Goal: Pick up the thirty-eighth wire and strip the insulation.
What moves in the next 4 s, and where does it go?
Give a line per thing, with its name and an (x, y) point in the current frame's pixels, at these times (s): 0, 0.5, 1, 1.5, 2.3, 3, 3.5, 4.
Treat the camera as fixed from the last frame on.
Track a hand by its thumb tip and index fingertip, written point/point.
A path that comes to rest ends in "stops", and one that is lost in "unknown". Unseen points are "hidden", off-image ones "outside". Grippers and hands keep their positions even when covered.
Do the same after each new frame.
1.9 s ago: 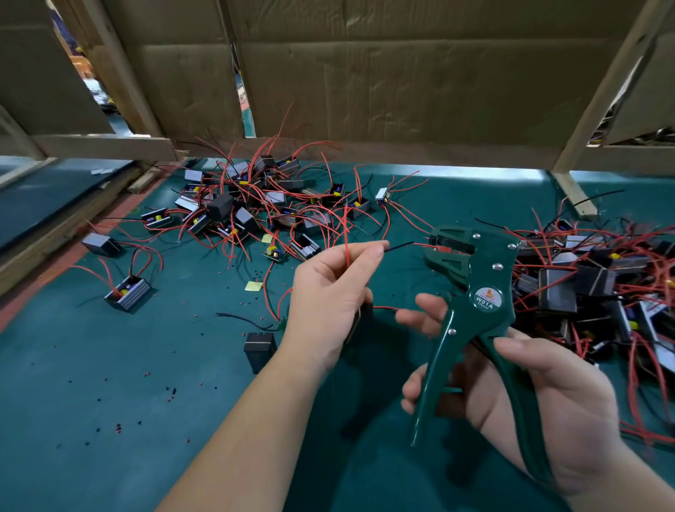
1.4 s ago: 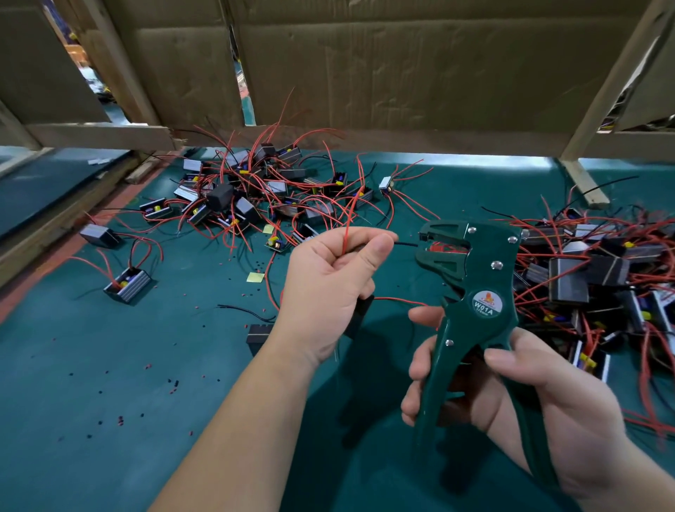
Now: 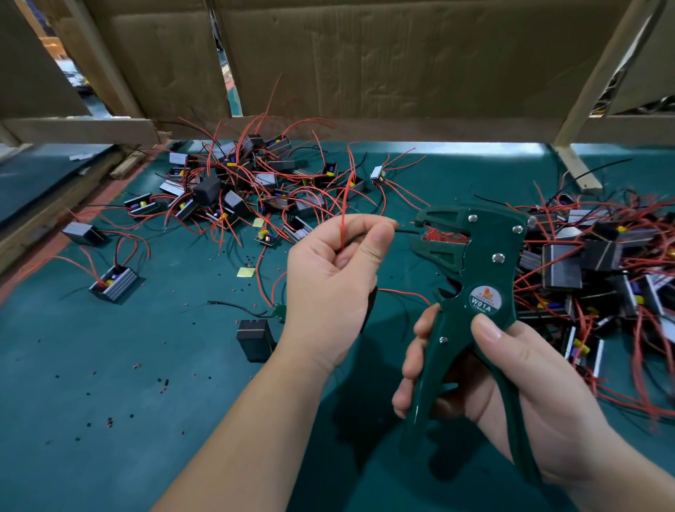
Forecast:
left hand: (392, 225)/(407, 225) (394, 226)/(406, 228) (394, 226)/(406, 230) (394, 227)/(397, 231) (395, 224)/(394, 230) (347, 215)/(382, 220) (385, 231)/(392, 235) (397, 238)/(404, 244)
right hand: (458, 317)/(404, 339) (479, 328)/(413, 333) (483, 329)/(413, 340) (477, 330)/(414, 342) (481, 326)/(419, 346) (475, 300)/(426, 322) (505, 342)/(417, 334) (473, 282)/(404, 316)

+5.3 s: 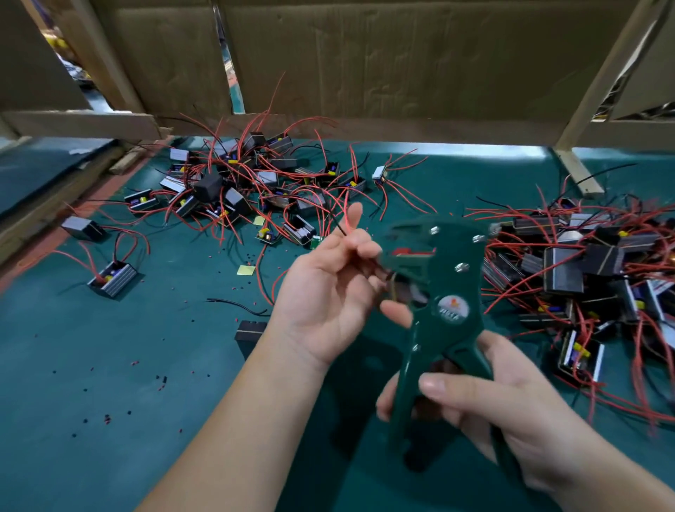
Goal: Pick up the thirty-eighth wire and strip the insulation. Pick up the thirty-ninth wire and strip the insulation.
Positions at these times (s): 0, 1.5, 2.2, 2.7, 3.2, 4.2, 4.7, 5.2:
green wire stripper: (445, 319) (550, 268) (539, 270) (535, 272) (523, 274) (504, 288) (496, 294) (484, 305)
black module with red and black wires: hidden hidden (315, 148) (362, 228) (391, 249) (393, 297) (397, 303) (380, 306)
left hand: (366, 240)/(373, 207) (296, 206)/(278, 210) (334, 133)/(303, 153) (362, 200)/(372, 189) (361, 324)/(395, 206) (429, 297)/(411, 286) (397, 250)/(417, 242) (398, 237)/(409, 243)
right hand: (425, 398)/(383, 321) (490, 303)/(490, 264) (489, 306)/(489, 266) (491, 312)/(478, 262) (490, 311)/(465, 265) (492, 319)/(437, 277) (492, 338)/(425, 286) (495, 357)/(413, 305)

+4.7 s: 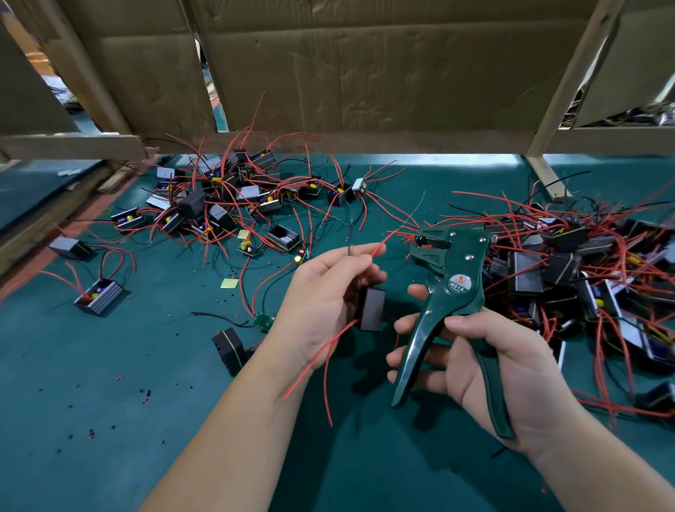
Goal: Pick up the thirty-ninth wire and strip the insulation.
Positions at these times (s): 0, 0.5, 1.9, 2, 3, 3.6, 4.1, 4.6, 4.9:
green wire stripper: (455, 297) (438, 308) (462, 305) (453, 304) (438, 306) (434, 310) (427, 318) stops
black module with red and black wires: (370, 309) (353, 312) (357, 308) (341, 300) (338, 326) (330, 322) hidden hidden hidden
left hand: (370, 258)/(386, 251) (368, 246)/(377, 252) (354, 252)/(365, 255) (334, 233)/(359, 236) (385, 277)/(361, 257) (359, 282)/(356, 276) (359, 260)/(370, 259) (353, 265)/(367, 269) (350, 270)/(364, 275)
right hand: (447, 338)/(395, 292) (443, 356)/(380, 310) (467, 279)/(425, 326) (456, 288)/(411, 328) (456, 317)/(391, 320) (450, 320)/(386, 325) (443, 314)/(380, 339) (451, 308)/(387, 344) (450, 306)/(388, 350)

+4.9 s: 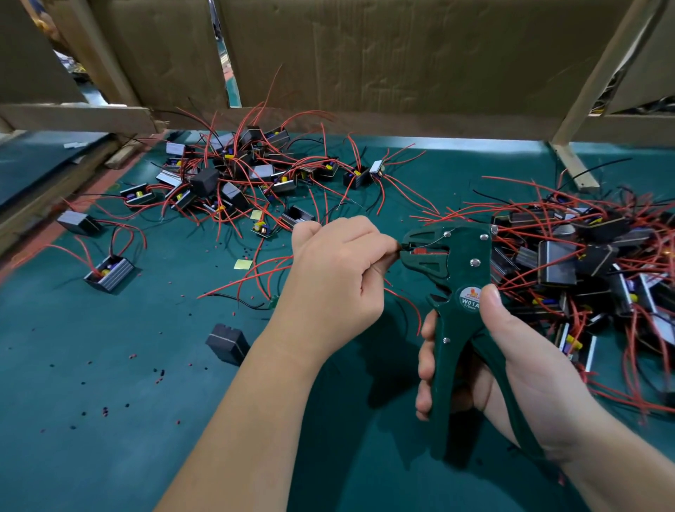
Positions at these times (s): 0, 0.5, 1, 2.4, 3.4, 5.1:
green wire stripper: (464, 311) (464, 313) (463, 314) (485, 283) (522, 262) (464, 286)
left hand: (374, 255)/(389, 261) (363, 261)/(386, 264) (380, 260)/(396, 233) (379, 300)/(432, 291) (421, 284)/(435, 279) (290, 245)/(306, 225)
right hand: (496, 295)/(416, 339) (497, 295)/(416, 342) (482, 295)/(419, 344) (484, 286)/(402, 277) (471, 311)/(462, 254) (428, 325)/(400, 304)

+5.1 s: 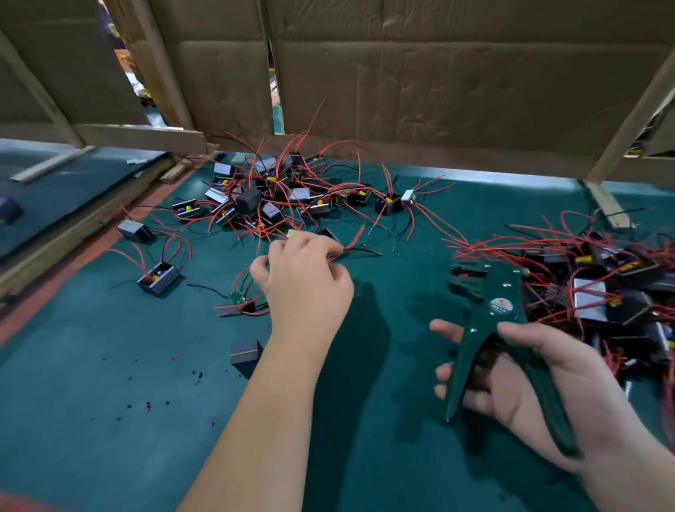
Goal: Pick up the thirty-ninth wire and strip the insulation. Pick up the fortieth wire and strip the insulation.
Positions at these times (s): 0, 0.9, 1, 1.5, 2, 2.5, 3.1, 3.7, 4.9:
green wire stripper: (495, 318) (529, 314) (528, 313) (514, 312) (521, 324) (527, 322) (529, 321) (560, 309) (563, 308)
grey module with red and black wires: hidden hidden hidden (310, 183) (336, 204) (397, 300) (397, 300) hidden hidden
dark module with long red wires: hidden hidden hidden (329, 212) (319, 218) (373, 323) stops
left hand: (324, 264)/(340, 247) (345, 219)/(344, 159) (354, 222)/(348, 167) (342, 227)/(318, 209) (334, 230)/(320, 205) (355, 271)/(339, 248) (370, 251)/(370, 250) (447, 261)/(435, 257) (431, 259)/(431, 267)
right hand: (459, 353)/(428, 329) (524, 328)/(478, 301) (522, 329)/(469, 300) (555, 361)/(461, 311) (528, 336)/(473, 324) (547, 345)/(476, 327) (559, 351)/(481, 325) (594, 346)/(508, 280) (590, 341)/(522, 300)

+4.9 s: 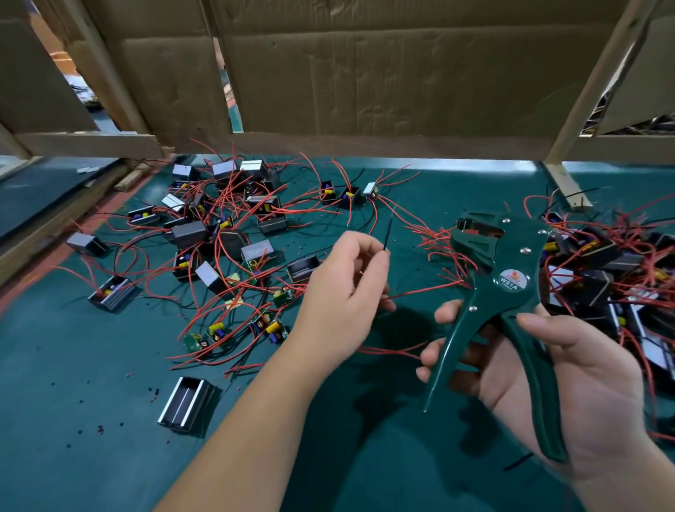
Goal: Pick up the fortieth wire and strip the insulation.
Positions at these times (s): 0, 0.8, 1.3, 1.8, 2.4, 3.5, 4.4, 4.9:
green wire stripper: (504, 296) (461, 318) (477, 324) (460, 333) (457, 335) hidden hidden hidden
left hand: (385, 253)/(386, 261) (379, 234)/(385, 244) (397, 257)/(401, 265) (387, 261)/(383, 268) (386, 266)/(380, 273) (379, 254)/(381, 255) (389, 261)/(394, 262) (387, 265)/(386, 270)
right hand: (525, 329)/(471, 289) (490, 356)/(407, 314) (442, 327)/(406, 318) (477, 320)/(414, 360) (470, 327)/(413, 370) unknown

